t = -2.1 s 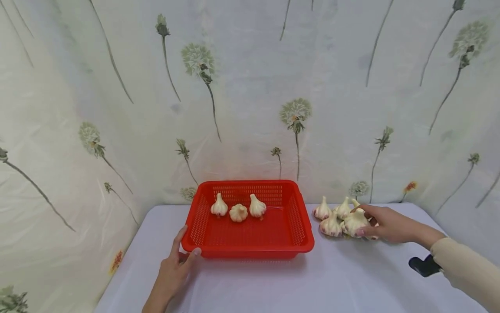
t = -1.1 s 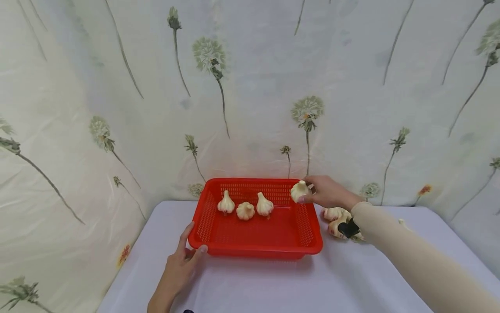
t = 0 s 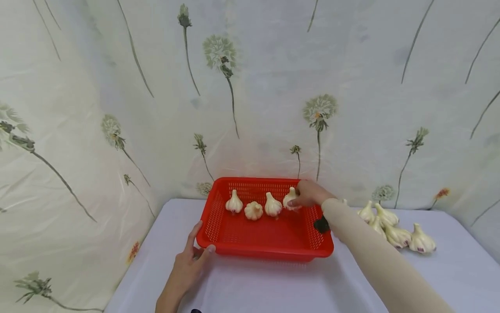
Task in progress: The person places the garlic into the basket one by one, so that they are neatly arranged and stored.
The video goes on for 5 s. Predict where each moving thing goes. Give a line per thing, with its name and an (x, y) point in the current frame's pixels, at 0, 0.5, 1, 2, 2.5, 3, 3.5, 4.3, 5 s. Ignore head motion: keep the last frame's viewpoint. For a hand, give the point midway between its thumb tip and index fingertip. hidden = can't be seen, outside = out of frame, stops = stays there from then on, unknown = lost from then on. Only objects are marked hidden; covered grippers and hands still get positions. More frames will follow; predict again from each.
right hand: (301, 202) (300, 202) (301, 204) (303, 198) (302, 201) (299, 207) (297, 205) (336, 191) (360, 220)

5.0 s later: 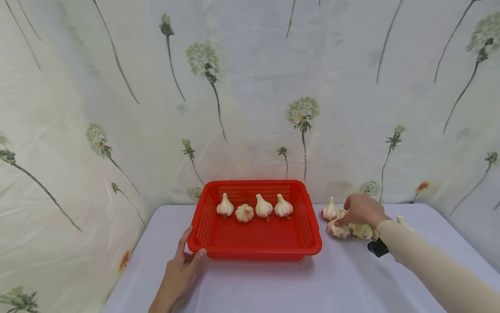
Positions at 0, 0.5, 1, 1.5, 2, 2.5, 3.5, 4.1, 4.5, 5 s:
white garlic bulb: (337, 229) (334, 229) (332, 230) (332, 231) (332, 232) (332, 232) (330, 232) (329, 202) (306, 190) (269, 193)
right hand: (347, 217) (341, 227) (341, 227) (342, 228) (342, 230) (340, 230) (337, 230) (335, 205) (319, 195) (282, 199)

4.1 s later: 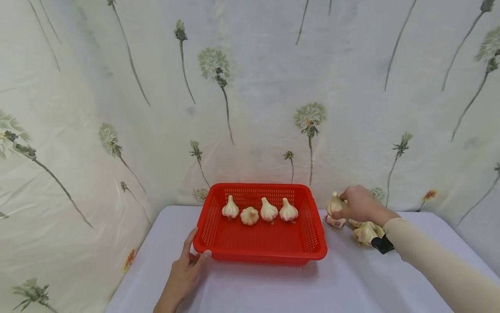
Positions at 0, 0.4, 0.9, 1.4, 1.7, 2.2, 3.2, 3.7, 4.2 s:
white garlic bulb: (336, 206) (315, 194) (278, 196) (250, 216) (241, 221) (233, 221) (231, 222) stops
right hand: (341, 210) (324, 200) (287, 202) (258, 215) (250, 220) (243, 223) (240, 223) stops

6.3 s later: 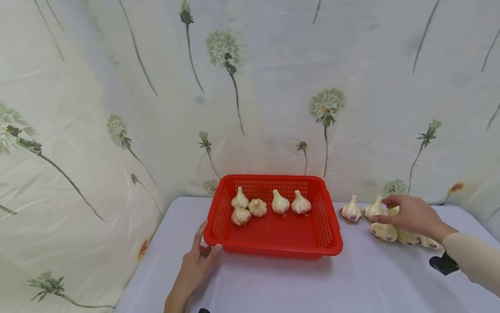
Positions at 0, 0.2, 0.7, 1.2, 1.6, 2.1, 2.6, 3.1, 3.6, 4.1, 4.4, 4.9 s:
white garlic bulb: (384, 230) (384, 230) (380, 229) (378, 228) (377, 229) (379, 224) (381, 211) (360, 197) (324, 188) (288, 194) (271, 211) (263, 221)
right hand: (382, 210) (389, 219) (382, 226) (381, 228) (381, 230) (382, 226) (381, 213) (362, 202) (329, 193) (295, 198) (279, 213) (275, 221)

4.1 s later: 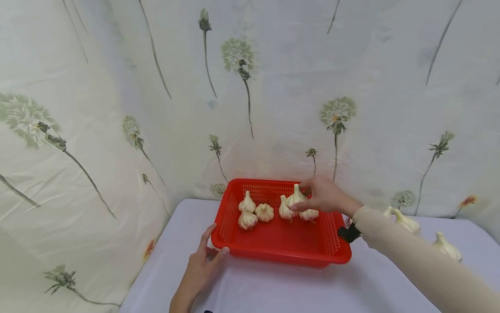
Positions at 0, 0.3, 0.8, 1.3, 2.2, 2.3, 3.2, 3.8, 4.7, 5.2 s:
white garlic bulb: (297, 199) (279, 216) (271, 225) (268, 223) stops
white garlic bulb: (405, 242) (405, 242) (405, 242) (405, 242) (405, 242) (405, 242) (405, 242) (405, 242) (397, 241) (398, 230)
right hand: (304, 204) (287, 218) (282, 225) (275, 221) (272, 218) (272, 218) (357, 197) (405, 231) (398, 239) (395, 229)

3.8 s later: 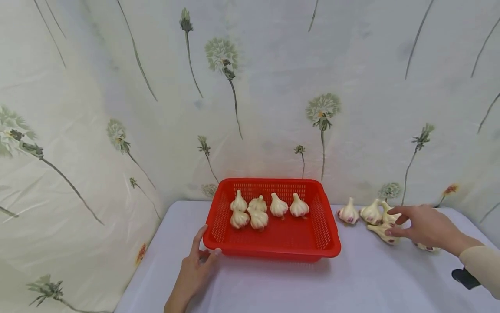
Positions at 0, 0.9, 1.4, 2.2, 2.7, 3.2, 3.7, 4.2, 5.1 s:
white garlic bulb: (386, 233) (380, 233) (381, 222) (362, 201) (328, 190) (299, 191) (282, 197) (280, 211) (280, 221)
right hand: (392, 222) (386, 231) (383, 221) (360, 197) (329, 189) (305, 193) (289, 194) (284, 207) (287, 215)

